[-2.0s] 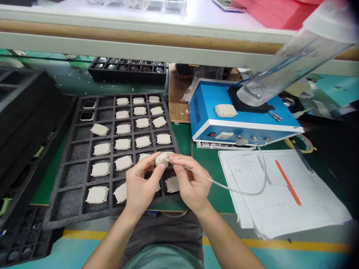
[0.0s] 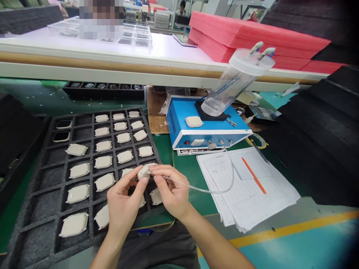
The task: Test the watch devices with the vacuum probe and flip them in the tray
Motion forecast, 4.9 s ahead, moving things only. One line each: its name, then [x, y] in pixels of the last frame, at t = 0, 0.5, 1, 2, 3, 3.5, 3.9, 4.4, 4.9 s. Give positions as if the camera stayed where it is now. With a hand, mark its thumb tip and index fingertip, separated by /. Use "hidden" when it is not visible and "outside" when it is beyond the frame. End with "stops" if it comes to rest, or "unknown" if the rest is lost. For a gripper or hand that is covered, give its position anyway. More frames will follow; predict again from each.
vacuum probe with clear tube: [206, 191] [207, 192] [205, 193] [206, 198] [214, 188] [211, 194] [208, 193] stops
beige watch device: [144, 173] [144, 173] [142, 174] [85, 136] stops
beige watch device: [61, 137] [61, 137] [61, 137] [61, 137] [82, 138] [149, 174] stops
beige watch device: [77, 149] [77, 149] [77, 149] [78, 157] [79, 152] stops
left hand: [149, 177]/[143, 166] [149, 178]/[143, 167] [145, 180]/[141, 168] [80, 156]/[85, 151] [81, 144]/[80, 136] [152, 179]/[147, 171] stops
right hand: [156, 176]/[150, 176] [157, 176]/[150, 176] [158, 177]/[152, 177] [156, 182]/[151, 182] [165, 175]/[157, 175] [160, 178]/[155, 176] stops

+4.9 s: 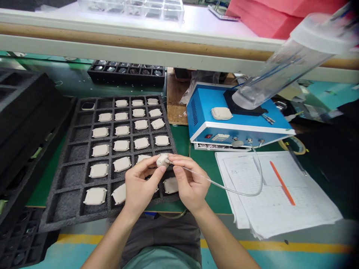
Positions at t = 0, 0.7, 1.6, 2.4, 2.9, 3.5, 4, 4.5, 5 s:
vacuum probe with clear tube: [229, 189] [231, 187] [231, 188] [231, 188] [231, 188] [230, 188] [232, 189] [227, 197] [218, 189]
beige watch device: [163, 161] [162, 159] [163, 159] [163, 159] [162, 159] [162, 159] [163, 159] [117, 119] [105, 105]
left hand: [167, 167]/[164, 157] [167, 166]/[163, 155] [166, 165]/[163, 154] [167, 166]/[163, 155] [167, 165]/[163, 155] [167, 165]/[163, 155] [167, 165]/[163, 156] [116, 121]/[120, 116] [93, 113]/[96, 110]

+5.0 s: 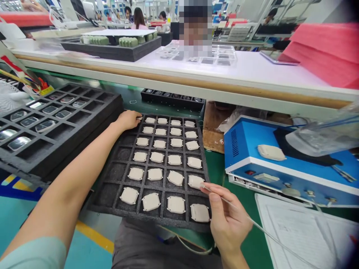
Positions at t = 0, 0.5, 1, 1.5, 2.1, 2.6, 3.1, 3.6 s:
vacuum probe with clear tube: [269, 235] [287, 245] [285, 242] [284, 240] [283, 239] [283, 239] [284, 237] [279, 230]
beige watch device: [138, 118] [183, 168] [192, 175] [200, 179] stops
left hand: [143, 121]/[145, 119] [183, 167]/[182, 158] [192, 178]/[185, 165] [199, 184]/[189, 177] [200, 186]/[190, 179] [201, 187]/[190, 180] [200, 187]/[190, 180] [200, 183]/[188, 175]
right hand: [212, 195]/[208, 191] [215, 196]/[210, 193] [214, 192]/[210, 187] [215, 191]/[212, 186] [215, 190]/[211, 186] [215, 190]/[211, 186] [216, 188]/[210, 185] [217, 185]/[211, 182]

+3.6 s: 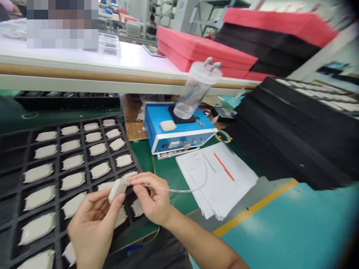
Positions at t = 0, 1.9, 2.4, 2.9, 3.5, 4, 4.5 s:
vacuum probe with clear tube: [181, 191] [182, 182] [177, 183] [180, 188] [179, 190] [188, 213] [156, 201]
beige watch device: [118, 189] hidden hidden [123, 185] [122, 188] outside hidden
right hand: [136, 185]/[130, 187] [152, 182]/[132, 179] [131, 174]/[129, 178] [136, 180]/[131, 184] [136, 184]/[130, 185] [139, 202]/[137, 201] [137, 202]/[139, 198]

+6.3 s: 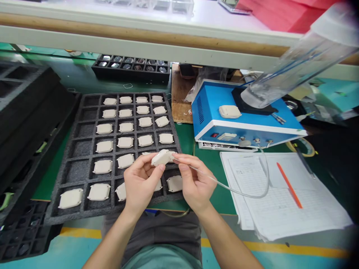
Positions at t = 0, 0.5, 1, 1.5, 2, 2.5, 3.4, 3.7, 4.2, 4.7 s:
vacuum probe with clear tube: [233, 191] [233, 191] [233, 189] [235, 187] [235, 187] [234, 186] [234, 187] [234, 186] [237, 187] [227, 201]
beige watch device: [161, 158] [161, 157] [161, 157] [160, 156] [160, 156] [160, 156] [159, 155] [159, 155] [161, 155] [81, 175]
left hand: [167, 165]/[160, 155] [167, 165]/[161, 155] [167, 165]/[162, 155] [165, 162]/[160, 153] [165, 162]/[159, 153] [165, 162]/[159, 153] [164, 162]/[158, 152] [165, 161]/[158, 152] [164, 161]/[158, 152] [78, 177]/[85, 165]
right hand: [181, 164]/[177, 162] [181, 165]/[177, 162] [180, 165]/[176, 162] [181, 161]/[174, 160] [180, 161]/[174, 159] [179, 161]/[174, 159] [178, 160]/[173, 158] [179, 160]/[173, 158] [179, 159]/[173, 158] [177, 173]/[176, 172]

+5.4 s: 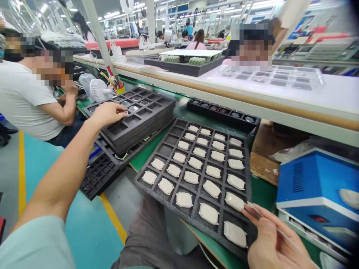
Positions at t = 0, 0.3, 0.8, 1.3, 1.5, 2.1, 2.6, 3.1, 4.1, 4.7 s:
vacuum probe with clear tube: [283, 235] [298, 250] outside outside outside outside outside outside outside outside
beige watch device: [123, 113] [122, 108] [244, 190] [236, 185] stops
left hand: [128, 111]/[125, 114] [127, 106]/[126, 109] [247, 196]/[238, 186] [238, 190]/[231, 179] [239, 192]/[231, 180] [239, 194]/[233, 182] [241, 195]/[234, 183] [239, 193]/[230, 179] stops
right hand: [263, 211]/[258, 210] [265, 216]/[261, 213] [267, 209]/[260, 204] [262, 209]/[262, 203] [262, 208]/[261, 203] [262, 208]/[260, 202] [264, 207]/[260, 202] [268, 204]/[260, 198] [267, 203]/[260, 198] [265, 203]/[261, 198]

